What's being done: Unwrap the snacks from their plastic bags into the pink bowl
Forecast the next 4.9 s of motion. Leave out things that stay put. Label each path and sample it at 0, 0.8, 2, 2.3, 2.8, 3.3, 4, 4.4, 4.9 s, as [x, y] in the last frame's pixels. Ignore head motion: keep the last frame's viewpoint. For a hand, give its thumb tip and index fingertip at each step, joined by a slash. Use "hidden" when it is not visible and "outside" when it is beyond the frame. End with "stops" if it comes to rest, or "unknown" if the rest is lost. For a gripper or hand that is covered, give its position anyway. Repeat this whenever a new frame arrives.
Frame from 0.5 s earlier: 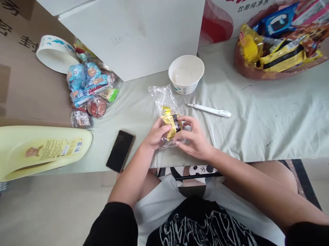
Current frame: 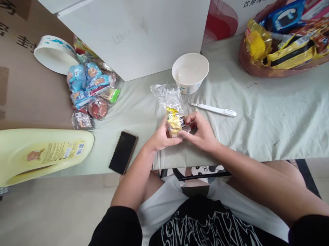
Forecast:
clear plastic bag: [171, 109] [180, 128] [155, 114] [157, 115] [166, 118] [147, 115] [171, 126] [173, 128] [177, 120]
yellow snack packets: [176, 122] [179, 127] [155, 114] [156, 115] [165, 118] [148, 115] [171, 126] [173, 127] [184, 120]
white utility knife: [215, 109] [215, 109] [208, 108] [193, 123] [183, 124] [198, 116] [199, 107] stops
left hand: [183, 140]/[180, 115] [183, 135]/[180, 114] [159, 116]/[155, 118] [164, 117]/[152, 109] [174, 121]/[163, 115] [151, 114]/[147, 108] [170, 122]/[159, 108] [151, 116]/[150, 114] [165, 124]/[167, 112]
right hand: [178, 132]/[186, 125] [183, 134]/[173, 123] [208, 109]/[207, 105] [193, 123]/[187, 123] [183, 128]/[180, 124] [195, 119]/[193, 113] [187, 131]/[180, 118] [202, 122]/[202, 126] [198, 130]/[193, 121]

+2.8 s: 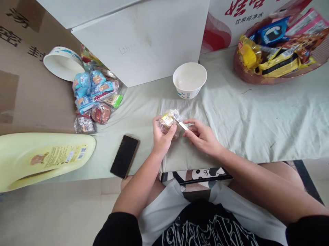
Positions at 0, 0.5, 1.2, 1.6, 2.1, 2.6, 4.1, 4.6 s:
clear plastic bag: [170, 122] [152, 118] [174, 129] [176, 131] [181, 123] [182, 131] [184, 143] [182, 141]
yellow snack packets: [169, 122] [153, 118] [174, 129] [176, 130] [188, 123] [187, 126] [185, 130] [183, 131]
white utility knife: [184, 127] [198, 119] [210, 117] stops
left hand: [176, 125]/[165, 119] [154, 118]/[150, 113] [171, 126]/[161, 112] [153, 120]/[152, 118] [167, 128]/[168, 117] [168, 127]/[166, 134] [176, 130]/[171, 124] [172, 127]/[170, 135]
right hand: [184, 131]/[181, 127] [196, 123]/[194, 117] [188, 135]/[181, 121] [203, 125]/[203, 129] [198, 133]/[194, 125] [201, 130]/[195, 123] [196, 139]/[202, 143] [193, 134]/[194, 135]

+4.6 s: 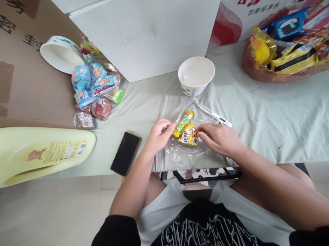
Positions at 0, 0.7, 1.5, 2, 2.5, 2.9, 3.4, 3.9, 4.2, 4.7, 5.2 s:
clear plastic bag: [186, 140] [191, 138] [174, 131] [167, 132] [177, 154] [186, 145] [195, 127] [188, 143] [184, 136] [180, 138] [188, 133]
yellow snack packets: [187, 129] hidden hidden outside [327, 23] [327, 23] [327, 23] [327, 23] [327, 23] hidden hidden
left hand: [176, 125]/[173, 133] [176, 120]/[175, 126] [153, 117]/[153, 120] [160, 116]/[159, 120] [165, 131]/[163, 136] [167, 121]/[163, 121] [188, 156]/[191, 141] [169, 145]/[174, 142] [159, 152]/[160, 146] [156, 141]/[154, 142] [166, 138]/[160, 123]

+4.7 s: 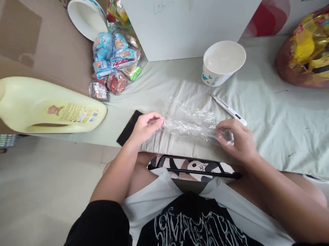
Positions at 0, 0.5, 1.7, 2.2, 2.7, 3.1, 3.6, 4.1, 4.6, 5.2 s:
clear plastic bag: [190, 123] [198, 121] [201, 118] [199, 117] [194, 115] [193, 119] [184, 114] [194, 110] [199, 117] [199, 119]
left hand: [166, 121]/[163, 123] [175, 120]/[172, 105] [168, 104]/[165, 101] [165, 114]/[161, 114] [168, 115]/[169, 110] [177, 122]/[183, 117] [189, 150]/[194, 136] [187, 132]/[192, 134] [190, 138]/[192, 125] [187, 121]/[188, 116]
right hand: [218, 132]/[216, 131] [228, 121]/[229, 129] [240, 109]/[234, 120] [232, 117]/[238, 111] [217, 134]/[215, 125] [202, 152]/[193, 147] [206, 138]/[200, 134] [214, 135]/[209, 131] [212, 128]/[209, 128] [214, 123]/[220, 109]

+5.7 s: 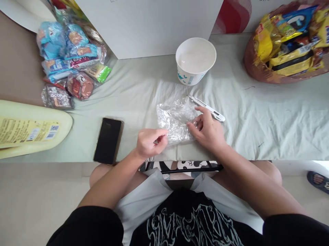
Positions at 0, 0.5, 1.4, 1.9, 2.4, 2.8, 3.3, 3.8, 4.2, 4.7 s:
clear plastic bag: [177, 122] [176, 122] [178, 121] [177, 123] [172, 123] [177, 129] [184, 126] [180, 130] [176, 128] [181, 134]
left hand: [164, 135]/[170, 134] [164, 133]/[162, 140] [166, 132]/[171, 128] [164, 121]/[165, 120] [161, 123]/[161, 109] [170, 134]/[173, 119] [179, 130]/[172, 106] [171, 134]/[173, 124] [170, 135]/[175, 123] [181, 133]/[178, 127]
right hand: [190, 123]/[194, 110] [194, 124]/[192, 114] [187, 138]/[186, 135] [189, 124]/[189, 113] [186, 127]/[181, 125] [183, 133]/[182, 117] [187, 129]/[195, 105] [191, 134]/[184, 138] [184, 136]/[178, 123] [188, 129]/[188, 131]

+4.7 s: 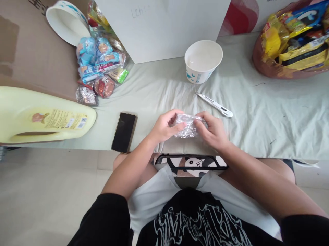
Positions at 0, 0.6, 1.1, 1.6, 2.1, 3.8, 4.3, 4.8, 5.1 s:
clear plastic bag: [187, 126] [171, 117] [209, 51] hidden hidden hidden hidden hidden hidden
bagged blue and maroon snacks: [108, 61] [108, 61] [108, 61] [108, 61] [108, 61] [165, 98] [169, 103] [170, 102] [160, 95]
bagged light blue snacks: [86, 51] [86, 51] [86, 51] [86, 51] [86, 51] [79, 57] [89, 58] [161, 91] [170, 97]
left hand: [187, 123]/[185, 120] [170, 117]/[161, 119] [198, 56]/[202, 58] [207, 46]/[214, 52] [175, 117]/[178, 119] [152, 98]/[152, 88] [159, 112]/[163, 97] [155, 112]/[159, 97] [150, 101]/[141, 86]
right hand: [194, 121]/[193, 123] [199, 121]/[196, 123] [203, 111]/[198, 115] [209, 111]/[203, 115] [192, 127]/[192, 132] [90, 77]/[74, 62] [96, 65]/[82, 66] [169, 89]/[170, 90] [183, 89]/[182, 81]

